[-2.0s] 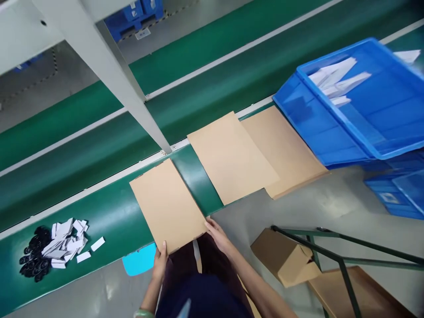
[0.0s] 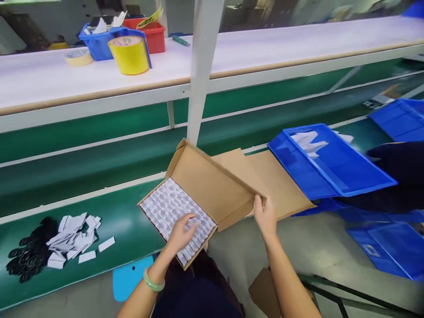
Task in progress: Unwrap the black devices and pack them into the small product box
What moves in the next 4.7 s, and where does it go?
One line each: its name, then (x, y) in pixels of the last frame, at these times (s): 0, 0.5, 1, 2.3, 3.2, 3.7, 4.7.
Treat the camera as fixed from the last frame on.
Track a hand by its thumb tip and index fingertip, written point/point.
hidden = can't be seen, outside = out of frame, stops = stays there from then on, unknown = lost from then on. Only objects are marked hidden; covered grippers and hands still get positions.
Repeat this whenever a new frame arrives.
black charger plug: hidden hidden (150, 198) (154, 209) (154, 237) (153, 249) (155, 220)
translucent white sleeve: hidden hidden (150, 198) (154, 209) (154, 237) (153, 249) (157, 218)
charger wrapped in translucent sleeve: hidden hidden hidden (159, 218) (174, 205) stops
left hand: (198, 222)/(199, 215) (155, 200)/(154, 200) (156, 196)/(154, 199) (148, 211)/(147, 216) (149, 215)/(156, 218) (146, 236)/(168, 230) (157, 228)/(151, 214)
right hand: (258, 194)/(255, 192) (241, 236)/(247, 232) (190, 251)/(187, 241) (177, 230)/(175, 217) (166, 227)/(167, 212) (161, 235)/(153, 227) (162, 226)/(167, 227)

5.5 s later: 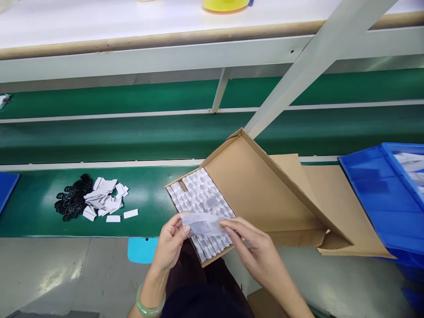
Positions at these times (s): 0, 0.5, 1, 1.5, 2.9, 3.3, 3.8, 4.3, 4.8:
black charger plug: (204, 226) (204, 230) (226, 230) (217, 237) (214, 247) (209, 251) (219, 249) (204, 237) (203, 232)
translucent white sleeve: (203, 223) (203, 229) (170, 264) (206, 272) (207, 287) (200, 282) (185, 237) (183, 224) (183, 218)
left hand: (191, 225)/(193, 214) (188, 223)/(193, 216) (174, 214)/(178, 226) (217, 256)/(211, 226) (202, 231)/(197, 252) (202, 231)/(193, 250) (165, 201)/(172, 212) (165, 198)/(172, 208) (164, 195)/(171, 204)
right hand: (230, 230)/(220, 231) (212, 229)/(215, 246) (245, 231)/(239, 234) (238, 237)/(231, 239) (230, 244)/(228, 251) (222, 258)/(223, 263) (233, 257)/(234, 263) (214, 248)/(214, 250) (211, 238)/(214, 243)

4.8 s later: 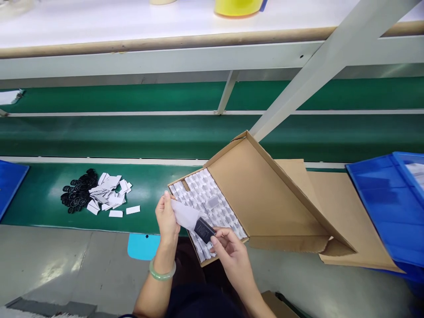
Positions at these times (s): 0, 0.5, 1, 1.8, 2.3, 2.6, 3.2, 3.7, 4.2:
black charger plug: (204, 230) (200, 220) (199, 219) (201, 219) (202, 221) (202, 226) (200, 219) (201, 221) (208, 232)
translucent white sleeve: (185, 215) (183, 204) (189, 206) (192, 208) (202, 217) (203, 227) (200, 215) (201, 219) (199, 227)
left hand: (168, 191)/(173, 201) (181, 199)/(190, 194) (194, 204)/(203, 208) (194, 208)/(207, 208) (198, 212)/(209, 215) (199, 216)/(202, 220) (196, 215)/(195, 214) (196, 215)/(197, 215) (188, 221)/(199, 208)
right hand: (212, 235)/(215, 240) (208, 228)/(210, 230) (209, 228)/(210, 222) (213, 221)/(212, 232) (211, 224)/(211, 236) (210, 227)/(211, 238) (209, 224)/(202, 221) (217, 230)/(205, 230) (226, 238)/(217, 242)

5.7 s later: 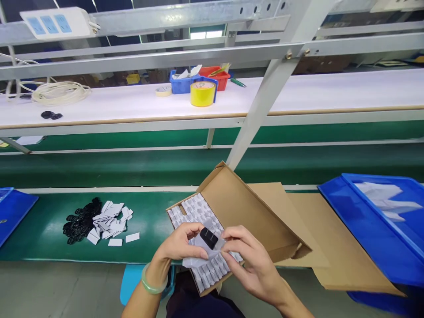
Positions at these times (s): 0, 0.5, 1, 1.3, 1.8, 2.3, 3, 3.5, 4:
black charger plug: (208, 238) (201, 246) (193, 253) (201, 251) (221, 253) (249, 270) (257, 283) (269, 284) (275, 292)
translucent white sleeve: (202, 247) (200, 257) (198, 267) (201, 256) (222, 257) (248, 266) (255, 274) (268, 281) (275, 292)

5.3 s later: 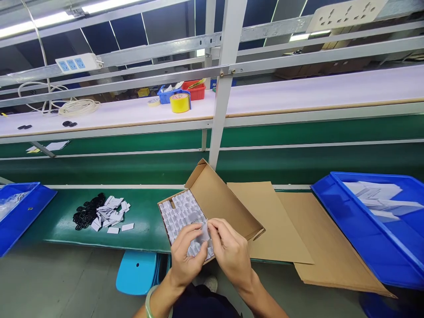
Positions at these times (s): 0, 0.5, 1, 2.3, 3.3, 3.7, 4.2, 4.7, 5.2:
black charger plug: (201, 237) (201, 239) (178, 238) (174, 219) (163, 217) (144, 204) stops
translucent white sleeve: (201, 236) (201, 237) (178, 238) (173, 220) (163, 217) (144, 204) stops
charger wrapped in translucent sleeve: hidden hidden hidden hidden hidden (177, 205) (160, 209) (160, 207) (151, 209)
left hand: (206, 243)/(204, 232) (189, 229)/(192, 235) (183, 233)/(185, 229) (169, 224)/(170, 228) (161, 209)/(163, 217) (144, 202)/(143, 204) (157, 202)/(166, 204) (151, 210)/(158, 200) (149, 205)/(157, 201)
right hand: (214, 225)/(205, 227) (222, 221)/(215, 222) (180, 232)/(176, 227) (176, 222)/(175, 227) (168, 210)/(168, 219) (176, 203)/(177, 206) (163, 209)/(161, 213) (161, 207)/(161, 202) (157, 208)/(153, 208)

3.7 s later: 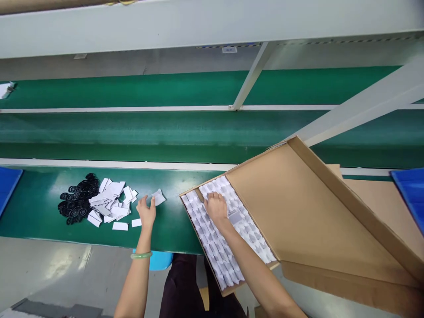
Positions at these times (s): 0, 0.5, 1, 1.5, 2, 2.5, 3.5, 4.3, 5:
charger wrapped in translucent sleeve: (207, 198) (201, 232) (232, 274) (209, 280) (194, 273) (189, 256) (191, 255) (188, 259) (184, 268)
left hand: (156, 196)/(153, 196) (193, 220)/(206, 217) (213, 288)/(209, 236) (202, 271)/(214, 247) (194, 268)/(196, 236) (191, 256)/(193, 237) (197, 263)/(200, 245) (194, 267)/(197, 249) (189, 285)/(188, 257)
right hand: (205, 195)/(206, 200) (219, 250)/(211, 252) (237, 277)/(231, 259) (230, 284)/(218, 282) (216, 281)/(208, 286) (208, 267)/(199, 265) (211, 263)/(201, 264) (208, 266)/(199, 274) (202, 269)/(201, 281)

